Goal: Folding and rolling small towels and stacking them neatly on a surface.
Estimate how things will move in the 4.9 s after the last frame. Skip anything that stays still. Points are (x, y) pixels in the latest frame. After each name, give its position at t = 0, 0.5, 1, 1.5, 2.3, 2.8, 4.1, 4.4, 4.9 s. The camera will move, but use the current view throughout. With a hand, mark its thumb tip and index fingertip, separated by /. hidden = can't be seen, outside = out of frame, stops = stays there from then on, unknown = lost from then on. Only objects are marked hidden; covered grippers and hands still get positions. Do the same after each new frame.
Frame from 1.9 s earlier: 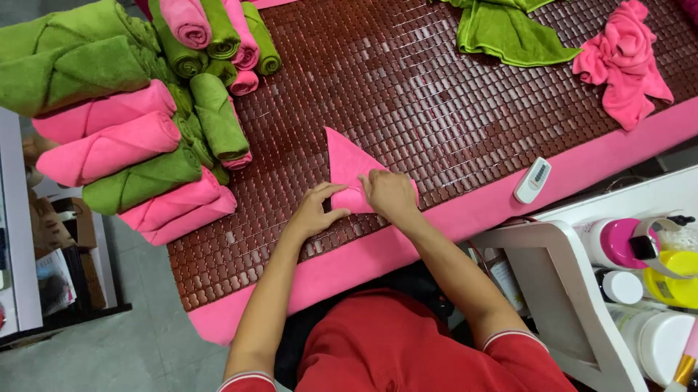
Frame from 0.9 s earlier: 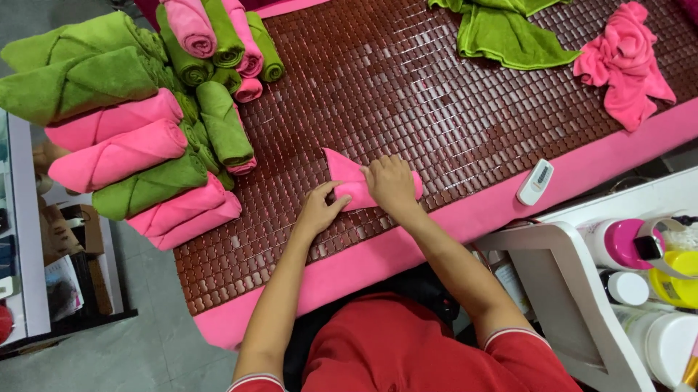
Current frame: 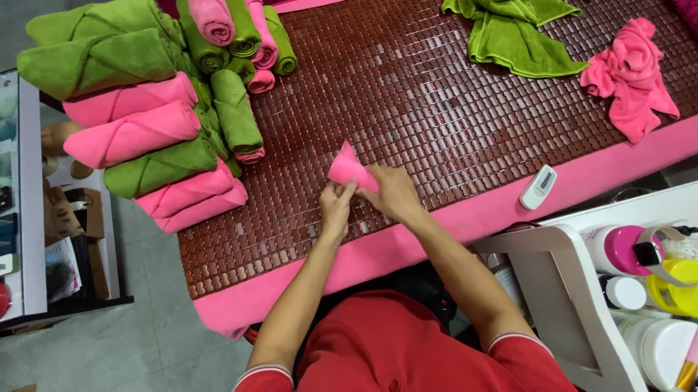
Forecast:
small pink towel: (358, 174) (337, 220) (328, 216) (328, 218) (329, 218) (328, 216) (321, 217) stops
left hand: (355, 179)/(348, 174) (351, 214)/(362, 176) (343, 207)/(353, 189) (351, 208)/(353, 202) (348, 210)/(354, 205) (346, 208)/(351, 206) (352, 212)/(337, 180) (351, 217)/(340, 184) (346, 209)/(340, 183)
right hand: (362, 193)/(363, 172) (373, 203)/(375, 180) (362, 228)/(350, 204) (356, 212)/(350, 209) (354, 215)/(352, 212) (354, 202)/(353, 192) (343, 196)/(343, 200) (340, 190)/(343, 200) (338, 193)/(343, 206)

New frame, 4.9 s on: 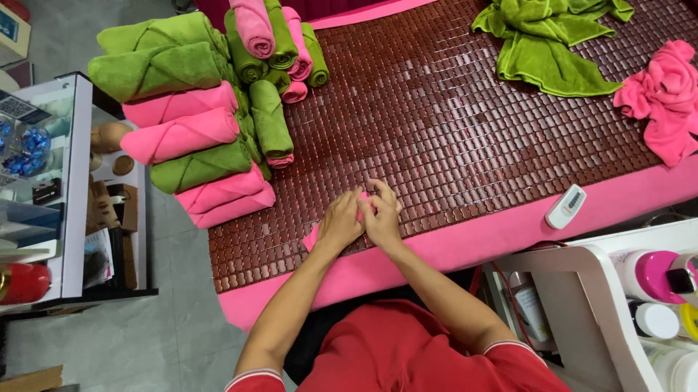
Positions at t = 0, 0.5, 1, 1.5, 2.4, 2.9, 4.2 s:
small pink towel: (339, 223) (338, 224) (342, 207) (362, 218) (362, 224) stops
left hand: (366, 216)/(361, 190) (369, 218)/(361, 187) (364, 196)/(344, 172) (348, 235)/(336, 208) (337, 249)/(338, 213) (358, 237)/(343, 215) (338, 255)/(334, 213)
right hand: (359, 198)/(363, 212) (357, 197)/(360, 208) (372, 216)/(370, 212) (412, 309)/(432, 326) (428, 324)/(424, 329) (386, 229)/(385, 216) (388, 238)/(376, 200)

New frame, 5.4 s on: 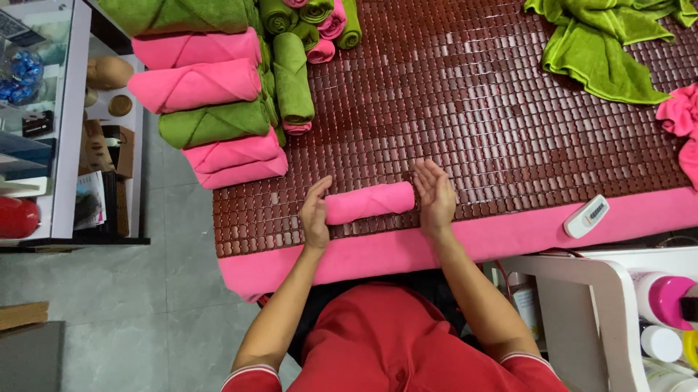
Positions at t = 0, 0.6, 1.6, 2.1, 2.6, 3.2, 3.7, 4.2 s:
small pink towel: (370, 203) (372, 199) (169, 44) (182, 39) (173, 43) stops
small pink towel: (685, 125) (685, 125) (685, 125) (685, 125) (685, 125) (685, 125) outside hidden
left hand: (320, 201)/(332, 181) (340, 189)/(341, 180) (162, 75)/(160, 15) (172, 63)/(172, 11) (364, 169)/(360, 156) (403, 188)/(394, 163) (404, 191)/(396, 165) (422, 179)/(413, 151)
right hand: (445, 174)/(424, 161) (399, 181)/(397, 170) (416, 180)/(419, 169) (413, 180)/(415, 169) (410, 181)/(414, 173) (637, 133)/(667, 129) outside unknown

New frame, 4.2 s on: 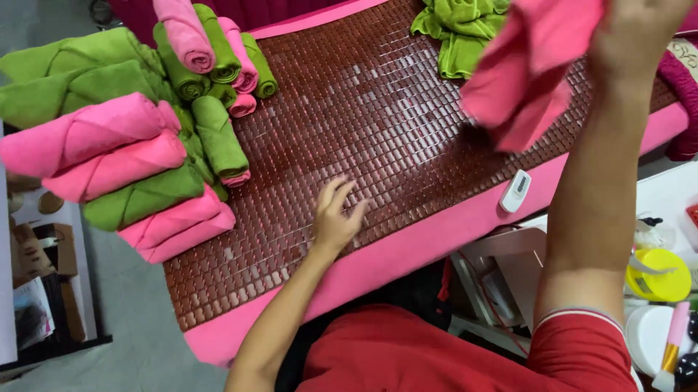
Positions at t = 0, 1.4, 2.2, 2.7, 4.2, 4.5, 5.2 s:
small pink towel: hidden (356, 247) (413, 280) (387, 15) (361, 162) (332, 163) (334, 135)
left hand: (370, 202)/(354, 179) (338, 241)/(326, 240) (297, 185)/(300, 185) (256, 20)/outside (308, 291)/(312, 293) (311, 296)/(310, 297) (306, 289)/(304, 296)

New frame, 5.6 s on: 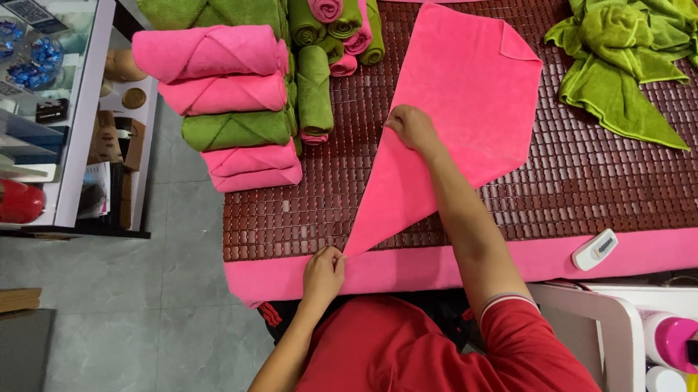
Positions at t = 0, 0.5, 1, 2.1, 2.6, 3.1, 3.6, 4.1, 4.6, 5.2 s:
left hand: (344, 258)/(340, 263) (377, 213)/(378, 207) (420, 174)/(411, 144) (397, 248)/(389, 212) (383, 231)/(380, 216) (400, 220)/(387, 192) (403, 224)/(386, 195) (430, 163)/(409, 132) (403, 241)/(386, 202) (353, 263)/(351, 257)
right hand: (386, 123)/(389, 121) (405, 143)/(403, 141) (438, 187)/(454, 166) (384, 166)/(388, 137) (388, 165)/(390, 139) (431, 195)/(441, 169) (496, 164)/(507, 145) (490, 170)/(497, 156) (501, 174)/(499, 154) (529, 173)/(516, 157)

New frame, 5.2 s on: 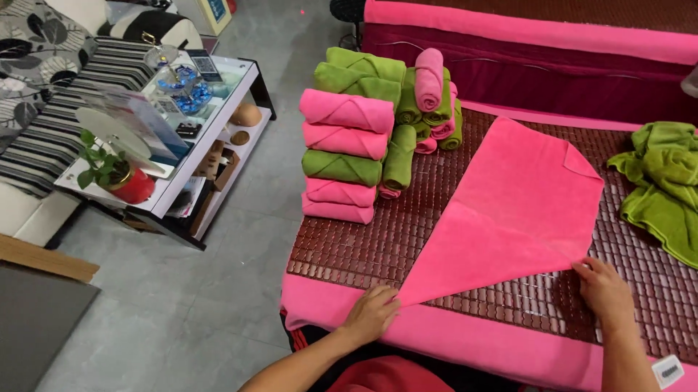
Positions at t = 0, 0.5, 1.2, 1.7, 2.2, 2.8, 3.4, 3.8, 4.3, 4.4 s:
small pink towel: (513, 215) (514, 215) (511, 214) (492, 230) (448, 259) (451, 262) (453, 262) (457, 261) (462, 257) (465, 257)
left hand: (398, 312)/(397, 305) (392, 299)/(396, 298) (394, 287)/(390, 291) (336, 280)/(335, 273) (365, 283)/(363, 269) (449, 347)/(455, 336) (465, 349)/(469, 345) (466, 354)/(469, 351) (469, 352)/(472, 346) (470, 348)/(473, 344)
right hand: (585, 279)/(572, 260) (573, 274)/(569, 270) (571, 263)/(567, 262) (541, 295)/(543, 301) (477, 289)/(486, 276) (596, 285)/(628, 287) (612, 286)/(629, 285) (622, 294)/(633, 286) (513, 213)/(521, 198) (519, 197)/(532, 186)

